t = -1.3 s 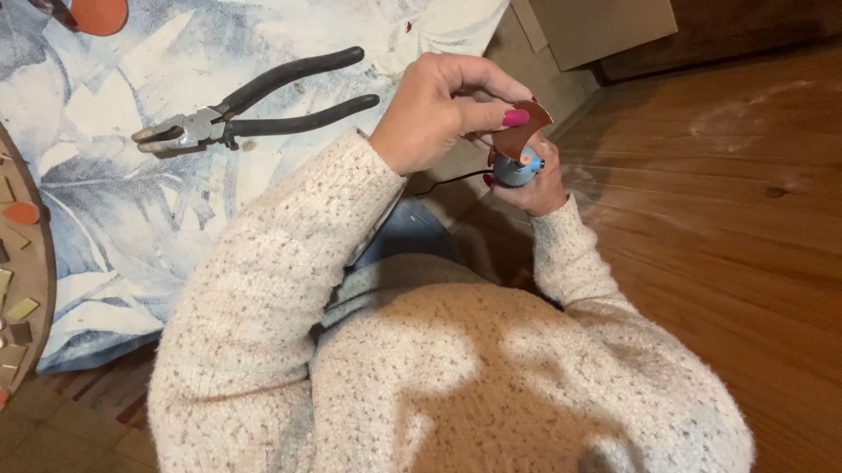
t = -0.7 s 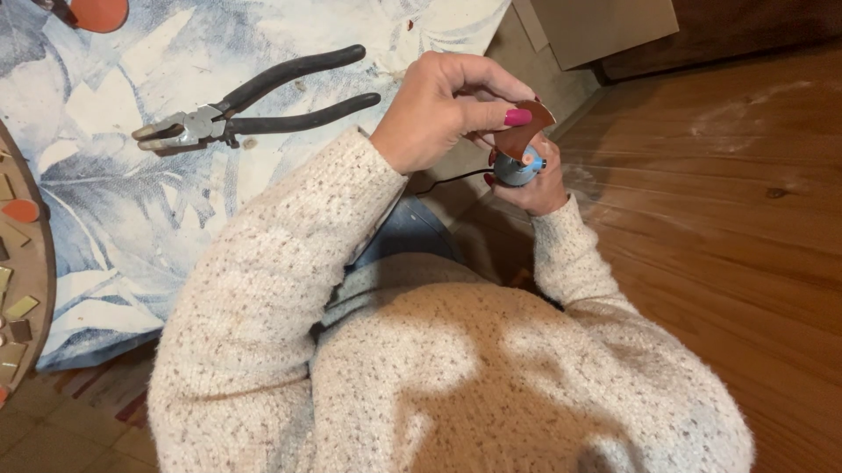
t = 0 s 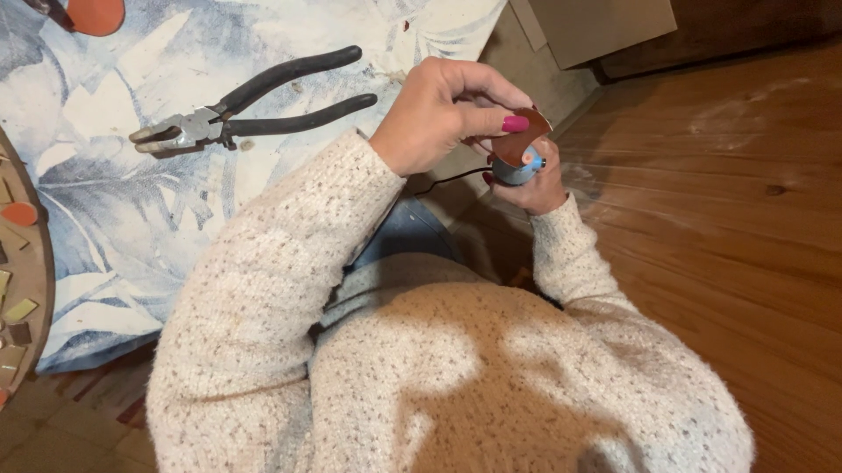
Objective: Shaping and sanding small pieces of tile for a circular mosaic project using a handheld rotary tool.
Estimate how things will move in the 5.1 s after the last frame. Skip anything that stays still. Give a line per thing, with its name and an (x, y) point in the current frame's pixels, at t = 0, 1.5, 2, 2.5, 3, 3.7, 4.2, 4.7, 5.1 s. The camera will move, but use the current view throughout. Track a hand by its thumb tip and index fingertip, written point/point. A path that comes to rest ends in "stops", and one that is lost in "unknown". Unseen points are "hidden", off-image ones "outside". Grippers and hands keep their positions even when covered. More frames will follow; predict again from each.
brown curved tile piece: (521, 134) (506, 92) (511, 75) (532, 115) (530, 125) (504, 71) (320, 111) (328, 119) (327, 119)
blue rotary tool: (517, 167) (531, 150) (537, 146) (533, 153) (527, 161) (524, 145) (490, 32) (443, 123) (447, 179)
left hand: (512, 123)/(522, 109) (496, 103)/(490, 71) (503, 91)/(484, 67) (517, 119)/(535, 89) (517, 124)/(535, 99) (486, 94)/(476, 63) (339, 126)/(288, 55) (298, 109)/(305, 95) (328, 131)/(317, 86)
right hand: (490, 182)/(504, 145) (492, 160)/(519, 143) (508, 158)/(533, 129) (504, 169)/(523, 132) (500, 176)/(513, 137) (497, 164)/(521, 116) (444, 92)/(479, 3) (407, 204)/(415, 161) (413, 211)/(407, 164)

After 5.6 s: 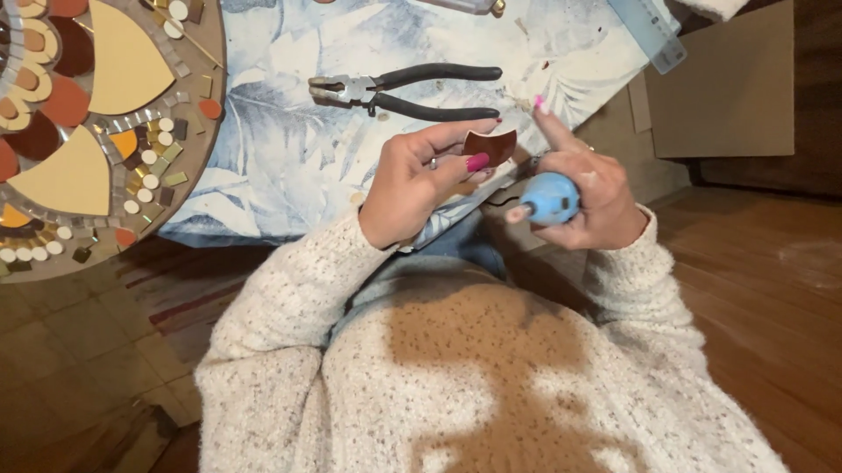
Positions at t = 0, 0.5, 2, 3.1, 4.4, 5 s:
brown curved tile piece: (489, 148) (489, 159) (566, 201) stops
blue rotary tool: (550, 200) (601, 182) (593, 202) (592, 202) (588, 211) (587, 212)
left hand: (480, 161)/(487, 123) (481, 167)/(490, 128) (563, 189)/(567, 175) stops
right hand: (515, 218)/(531, 169) (564, 189)/(610, 139) (547, 208)/(579, 186) (547, 216)/(578, 185) (536, 212)/(565, 193) (538, 211)/(566, 191)

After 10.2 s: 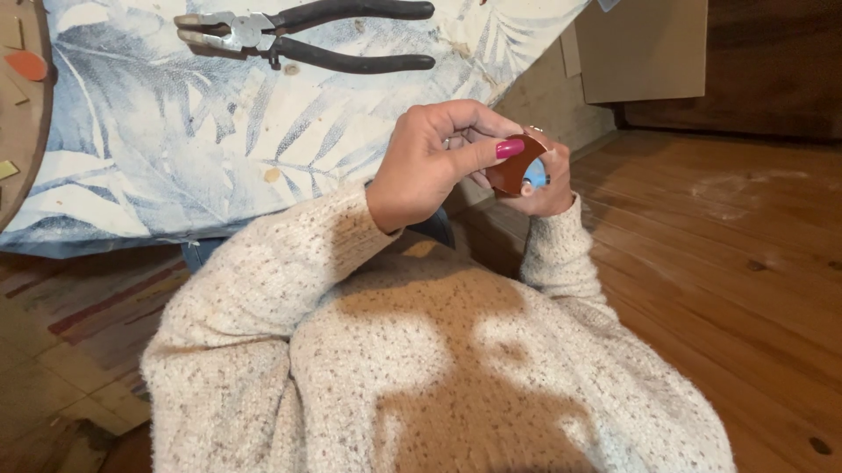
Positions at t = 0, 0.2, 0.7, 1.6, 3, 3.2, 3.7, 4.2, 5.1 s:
right hand: (489, 182)/(506, 148) (486, 178)/(512, 137) (479, 173)/(503, 137) (471, 173)/(488, 148) (482, 182)/(505, 151) (480, 181)/(504, 151) (478, 179)/(503, 145) (476, 179)/(502, 142) (482, 172)/(506, 151)

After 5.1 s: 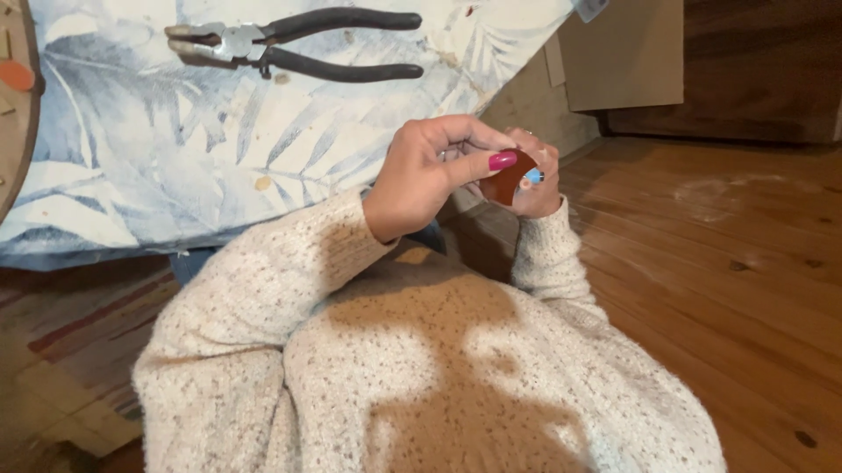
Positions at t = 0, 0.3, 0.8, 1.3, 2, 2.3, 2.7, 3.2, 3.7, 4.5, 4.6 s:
brown curved tile piece: (507, 177) (507, 178) (505, 177) (504, 177) (506, 172) (507, 177) (505, 172) (498, 166) (493, 142) (500, 126) (495, 126)
left hand: (505, 153)/(508, 140) (506, 156)/(510, 143) (504, 155)/(507, 142) (503, 156)/(506, 143) (508, 154)/(508, 141) (506, 158)/(508, 144) (502, 150)/(505, 137) (495, 145)/(498, 132) (486, 128)/(484, 110) (485, 129)/(473, 116) (482, 131)/(468, 121)
right hand: (473, 178)/(495, 158) (476, 188)/(503, 148) (480, 185)/(507, 149) (479, 185)/(505, 149) (497, 188)/(518, 142) (480, 183)/(507, 147) (476, 182)/(499, 160) (479, 192)/(491, 162) (491, 191)/(506, 154) (495, 179)/(516, 157) (497, 178)/(516, 153)

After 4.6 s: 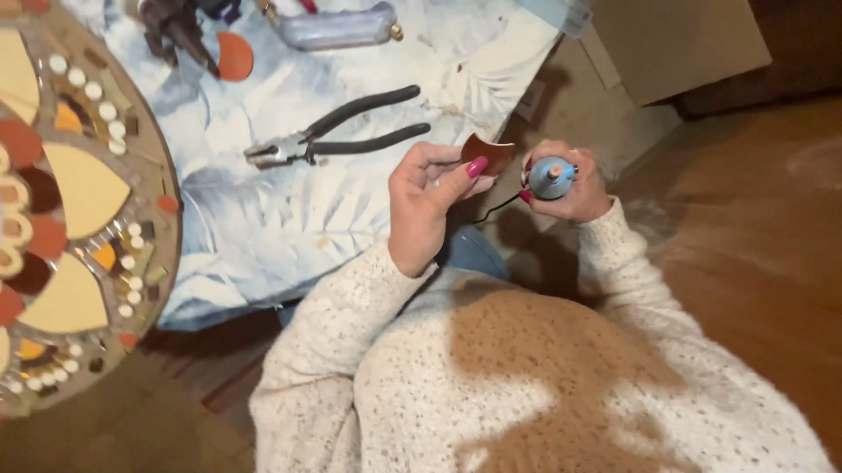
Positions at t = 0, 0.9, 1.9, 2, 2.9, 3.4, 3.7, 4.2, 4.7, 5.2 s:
brown curved tile piece: (485, 155) (491, 157) (512, 186) (512, 187) (513, 191) (514, 193) (515, 195) (515, 195) (514, 195) (508, 191)
blue rotary tool: (551, 177) (548, 182) (543, 181) (543, 181) (540, 192) (541, 193) (544, 184) (544, 185) (542, 188) (537, 197)
left hand: (473, 162)/(464, 155) (479, 168)/(463, 160) (502, 173)/(503, 161) (503, 173)/(505, 161) (500, 176)/(503, 165) (503, 179)/(507, 164) (505, 182)/(508, 167) (504, 181)/(507, 166) (501, 180)/(505, 165) (496, 176)/(501, 161)
right hand: (518, 197)/(530, 170) (518, 199)/(530, 173) (511, 195)/(523, 167) (507, 196)/(523, 167) (511, 216)/(518, 179) (513, 216)/(521, 178) (511, 208)/(525, 172) (508, 207)/(524, 175) (510, 213)/(523, 174) (512, 223)/(518, 181)

